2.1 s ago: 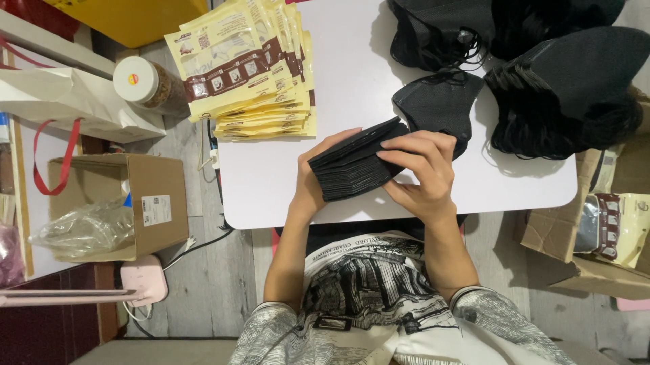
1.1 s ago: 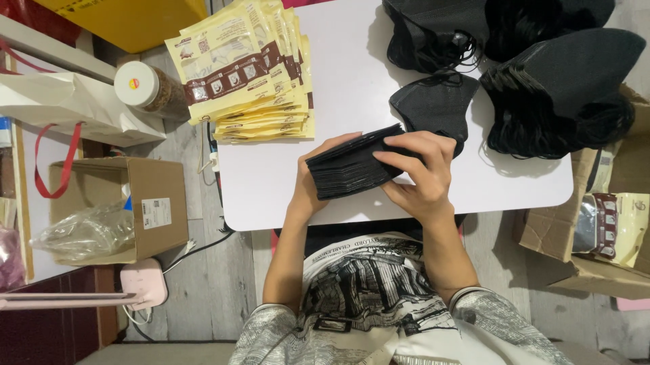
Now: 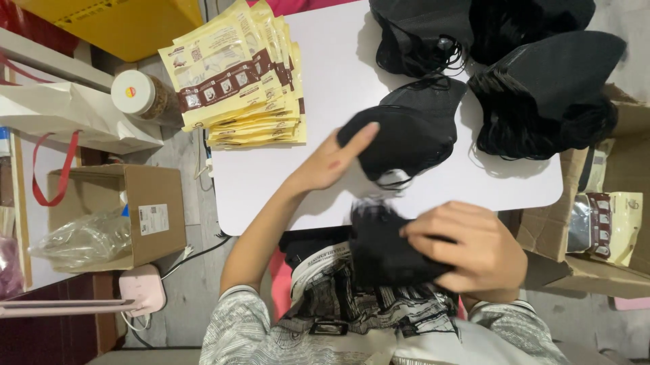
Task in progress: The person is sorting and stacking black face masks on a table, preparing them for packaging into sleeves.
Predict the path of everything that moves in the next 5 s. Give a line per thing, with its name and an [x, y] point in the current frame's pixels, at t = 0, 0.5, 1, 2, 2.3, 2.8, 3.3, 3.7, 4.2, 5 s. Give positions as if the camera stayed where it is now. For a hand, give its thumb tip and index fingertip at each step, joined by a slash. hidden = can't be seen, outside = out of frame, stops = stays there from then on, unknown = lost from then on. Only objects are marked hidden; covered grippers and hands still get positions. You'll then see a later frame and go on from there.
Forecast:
stack of black face masks: [398, 251] [407, 258] [385, 213] [343, 188] [343, 183] [343, 180] [347, 191] [347, 187] [339, 188] [346, 200]
small bunch of black face masks: [394, 144] [430, 120] [420, 123] stops
left hand: [376, 127]/[391, 113] [425, 109]/[400, 77] [364, 275]/[375, 201] [362, 201]/[343, 178] [364, 200]/[348, 173] [361, 193]/[348, 174] [354, 203]/[347, 188] [345, 199]/[340, 179] [333, 191]/[327, 177] [348, 214]/[333, 190]
right hand: [424, 276]/[413, 251] [451, 283]/[423, 250] [395, 224]/[398, 202] [345, 206]/[339, 154] [339, 202]/[343, 141] [349, 195]/[344, 144] [352, 196]/[352, 182] [345, 194]/[356, 184] [343, 203]/[352, 183] [336, 215]/[340, 198]

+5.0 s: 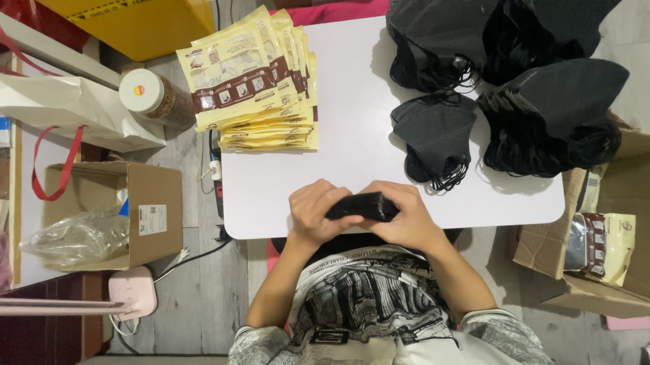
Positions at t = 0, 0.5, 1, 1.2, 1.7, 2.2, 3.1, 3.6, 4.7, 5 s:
stack of black face masks: [363, 207] [369, 213] [379, 198] [392, 192] [401, 200] [405, 203] [403, 205] [398, 205] [352, 219] [352, 213]
yellow mask packaging sleeve: [231, 77] [231, 77] [231, 77] [231, 77] [231, 77] [236, 73] [241, 74] [237, 79] [314, 107] [313, 106]
left hand: [365, 220]/[350, 197] [375, 234]/[354, 204] [367, 201]/[358, 186] [378, 197]/[372, 178] [236, 107]/[241, 98] [241, 126]/[248, 104] [246, 126]/[253, 108] [240, 130]/[252, 115] [318, 163]/[335, 159] [319, 161]/[338, 160]
right hand: [351, 221]/[356, 205] [350, 234]/[365, 214] [366, 210]/[390, 196] [374, 204]/[395, 187] [389, 209]/[408, 193] [395, 213]/[411, 195] [393, 214]/[408, 196] [387, 215]/[401, 198] [345, 232]/[346, 183] [343, 226]/[346, 169]

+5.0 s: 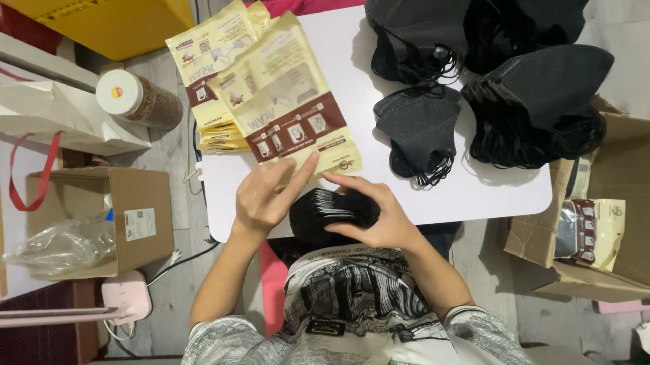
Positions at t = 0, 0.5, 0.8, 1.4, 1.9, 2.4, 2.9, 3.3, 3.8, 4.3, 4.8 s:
stack of black face masks: [333, 214] [347, 200] [342, 209] [356, 210] [336, 226] [329, 231] [340, 210] [337, 190] [322, 197] [322, 190] [318, 185]
yellow mask packaging sleeve: [286, 104] [281, 108] [290, 111] [316, 147] [307, 137] [272, 165] [285, 173] [302, 171] [289, 175] [318, 183] [318, 178]
left hand: [295, 163]/[316, 160] [301, 171]/[323, 168] [306, 175]/[320, 172] [314, 221]/[326, 222] [292, 190]/[304, 184] [279, 242]/[269, 172] [322, 208]/[298, 181] [340, 206]/[312, 178] [321, 206]/[298, 176] [353, 220]/[342, 200] [348, 223]/[341, 193]
right hand: [325, 228]/[325, 169] [341, 212]/[347, 174] [336, 220]/[333, 180] [348, 199]/[359, 187] [341, 222]/[348, 202] [323, 230]/[323, 209] [330, 202]/[340, 178] [326, 187]/[344, 177] [317, 207]/[323, 201] [324, 196]/[315, 188] [361, 200]/[325, 183]

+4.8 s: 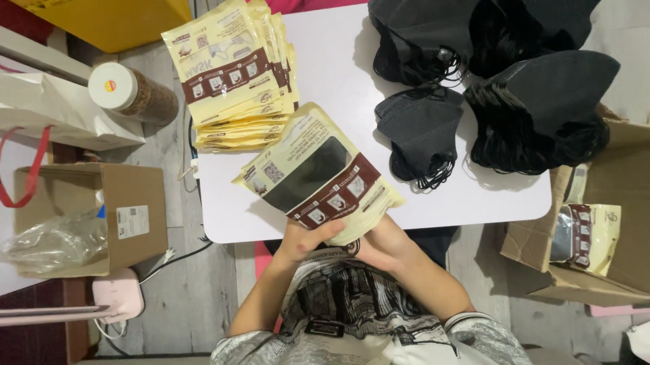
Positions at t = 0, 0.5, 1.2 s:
stack of black face masks: [317, 185] [312, 208] [342, 165]
yellow mask packaging sleeve: [318, 177] [278, 195] [344, 157]
left hand: [346, 223]/[340, 192] [301, 193]/[310, 189] [352, 217]/[388, 203]
right hand: [361, 201]/[324, 182] [343, 252]/[368, 195] [394, 170]/[385, 179]

